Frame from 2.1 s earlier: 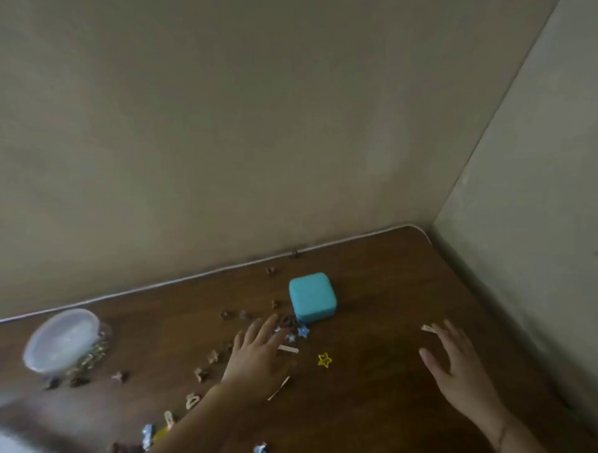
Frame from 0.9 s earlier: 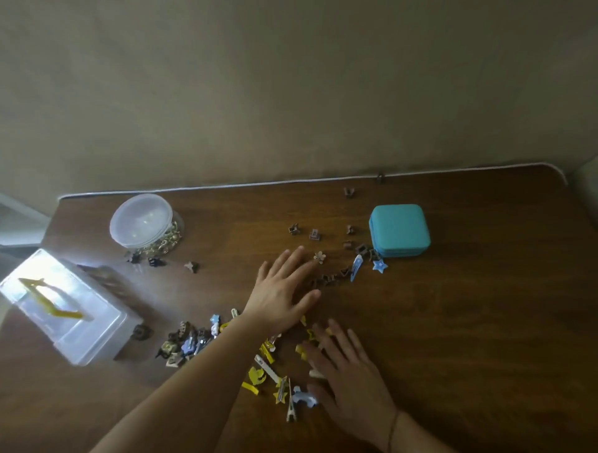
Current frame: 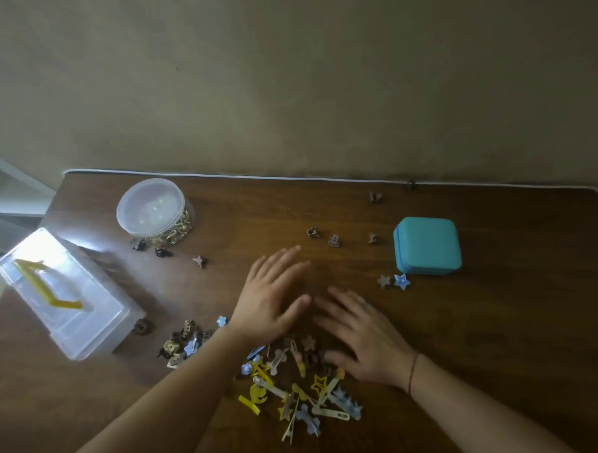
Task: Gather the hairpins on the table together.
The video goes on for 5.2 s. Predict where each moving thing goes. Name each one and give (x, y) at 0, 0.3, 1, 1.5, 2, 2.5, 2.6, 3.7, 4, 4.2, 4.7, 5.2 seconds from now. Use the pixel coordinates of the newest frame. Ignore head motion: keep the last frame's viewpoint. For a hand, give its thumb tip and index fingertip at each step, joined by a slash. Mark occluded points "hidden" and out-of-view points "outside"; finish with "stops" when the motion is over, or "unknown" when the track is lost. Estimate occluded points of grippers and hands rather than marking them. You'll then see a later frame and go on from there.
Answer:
pile of assorted hairpins: (285, 374) (300, 365) (281, 335) (319, 309) (319, 309) (284, 359) (275, 364) (218, 361) (207, 361) (208, 372) (158, 368) (221, 386)
left hand: (308, 293)/(309, 261) (343, 259)/(340, 228) (327, 337)/(338, 301) (383, 216)/(377, 185) (331, 238)/(343, 223) (330, 298)/(330, 268) (325, 317)/(324, 283) (164, 296)/(161, 274) (142, 324)/(153, 303) (152, 347)/(168, 321) (114, 366)/(126, 338) (157, 340)/(156, 316)
right hand: (321, 351)/(309, 314) (351, 307)/(344, 277) (329, 370)/(318, 333) (396, 193)/(399, 176) (348, 222)/(343, 207) (328, 299)/(320, 275) (320, 317)/(312, 292) (173, 277)/(146, 261) (188, 310)/(164, 298) (208, 354)/(181, 344) (115, 275)/(84, 255) (205, 327)/(181, 313)

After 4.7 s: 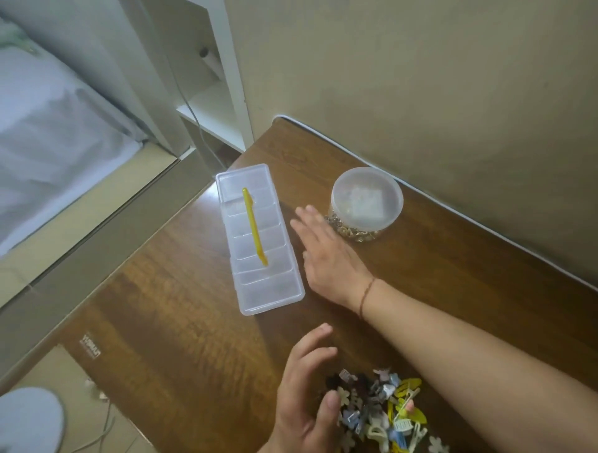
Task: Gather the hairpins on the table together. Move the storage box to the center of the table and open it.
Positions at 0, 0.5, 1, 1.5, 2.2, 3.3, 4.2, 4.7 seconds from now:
clear storage box with yellow handle: (260, 239) (260, 239) (260, 239) (260, 239) (260, 239) (261, 239) (438, 320) (498, 363)
pile of assorted hairpins: (383, 413) outside outside outside outside outside stops
yellow snap hair clip: hidden hidden (418, 396) (450, 412) (451, 416) hidden (439, 431) (439, 431)
left hand: (333, 374)/(336, 341) (337, 347)/(332, 315) (396, 399)/(398, 353) outside/(437, 435) outside/(444, 414) (237, 262)/(228, 246) (389, 325)/(372, 253) (457, 375)/(460, 309)
right hand: (310, 250)/(295, 215) (371, 355)/(351, 324) outside outside outside/(443, 418) (278, 287)/(288, 252) (529, 380)/(544, 350) (549, 406)/(558, 384)

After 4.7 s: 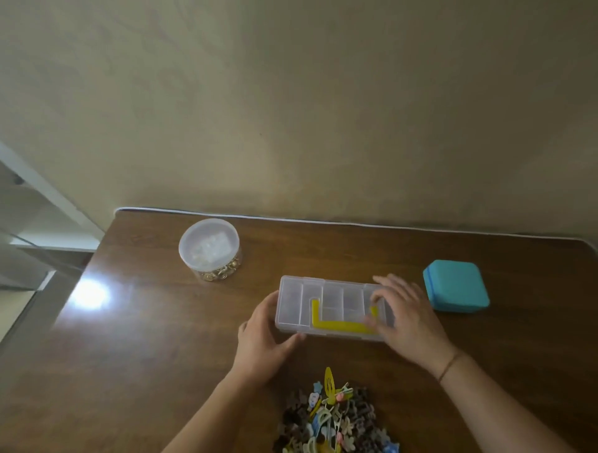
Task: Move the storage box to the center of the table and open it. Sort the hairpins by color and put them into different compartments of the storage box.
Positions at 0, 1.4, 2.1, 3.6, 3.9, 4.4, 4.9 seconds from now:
clear storage box with yellow handle: (336, 308) (289, 305) (304, 323) (304, 337) (316, 354) (331, 359) (328, 402)
left hand: (308, 333)/(287, 288) (270, 362)/(245, 309) (277, 372)/(257, 317) (273, 377)/(243, 301) (284, 390)/(250, 311) (269, 363)/(270, 324) (267, 377)/(274, 342)
right hand: (361, 316)/(367, 300) (328, 298)/(325, 301) (340, 323)/(342, 335) (330, 328)/(335, 298) (351, 377)/(349, 361) (310, 431)/(321, 421) outside/(315, 421)

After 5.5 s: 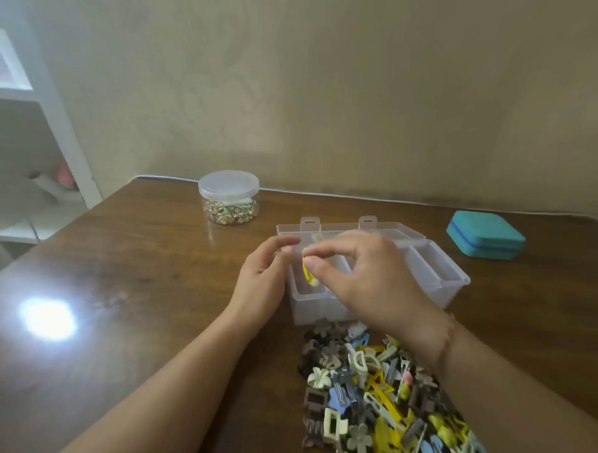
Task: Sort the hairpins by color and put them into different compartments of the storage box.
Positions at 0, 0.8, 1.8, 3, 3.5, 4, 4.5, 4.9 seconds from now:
yellow snap hair clip: (309, 272) (306, 313) stops
blue snap hair clip: hidden (355, 344) (351, 350) (307, 291) stops
cream hair clip with pink and yellow decoration: hidden hidden hidden (371, 345) (371, 345) (384, 339) (394, 334) (386, 332)
right hand: (305, 254)/(297, 253) (356, 333)/(352, 326) (355, 360)/(333, 347) (370, 324)/(363, 328) (384, 337)/(385, 339) (299, 266)/(302, 267) (376, 331)/(362, 307) (372, 327)/(358, 305)

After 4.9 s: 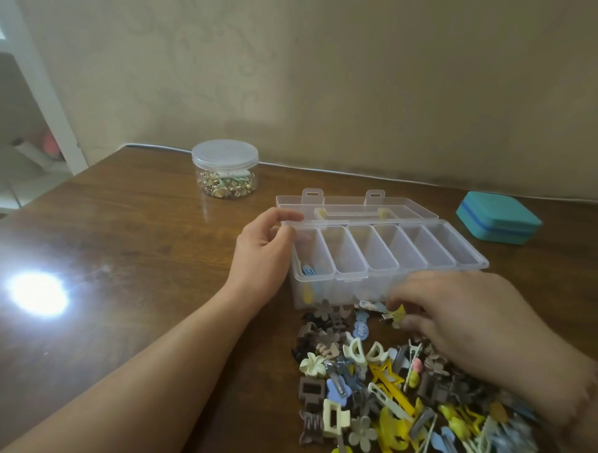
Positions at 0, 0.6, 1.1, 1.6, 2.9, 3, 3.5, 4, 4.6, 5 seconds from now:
cream hair clip with pink and yellow decoration: (395, 315) (302, 252) (304, 267) (304, 267) hidden hidden hidden hidden hidden hidden
yellow oval hair clip: hidden (396, 312) (401, 310) (363, 255) (305, 267) (305, 267) (305, 267) (305, 267) (305, 267) hidden
hair clip with white and blue charms: (373, 305) (373, 305) (373, 305) (373, 305) (335, 239) (320, 240) (309, 263) (309, 263) hidden hidden
long yellow hair clip: hidden hidden (342, 452) hidden hidden hidden hidden outside (311, 328) (305, 267)
right hand: (380, 310)/(364, 286) (303, 234)/(296, 234) (363, 310)/(374, 287) (369, 256)/(359, 258) (335, 227)/(337, 229) (314, 224)/(320, 232) unknown

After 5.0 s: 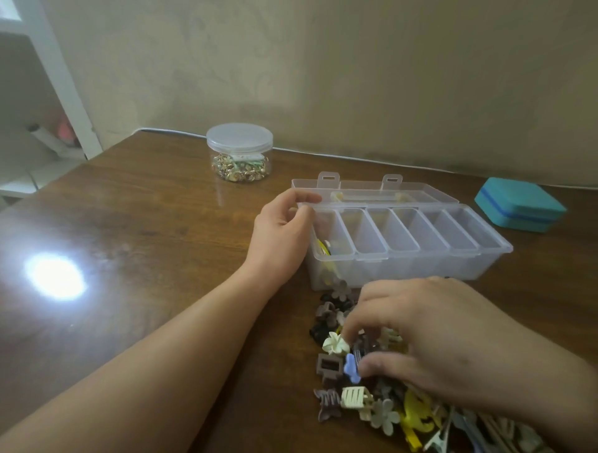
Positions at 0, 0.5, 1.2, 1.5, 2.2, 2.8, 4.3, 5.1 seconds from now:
light blue cloud-shaped hair clip: (352, 366) (353, 256) (322, 236) stops
gray-blue star hair clip: (367, 356) (367, 356) (368, 354) (364, 343) hidden hidden hidden hidden
yellow star hair clip: (412, 364) (412, 364) (412, 364) (412, 364) (412, 364) (418, 355) (398, 244) hidden
right hand: (332, 365)/(322, 324) (349, 242)/(347, 234) (348, 356)/(346, 320) (336, 362)/(347, 322) (384, 309)/(395, 304) (387, 333)/(393, 326) (384, 264)/(386, 224) (356, 345)/(363, 307)

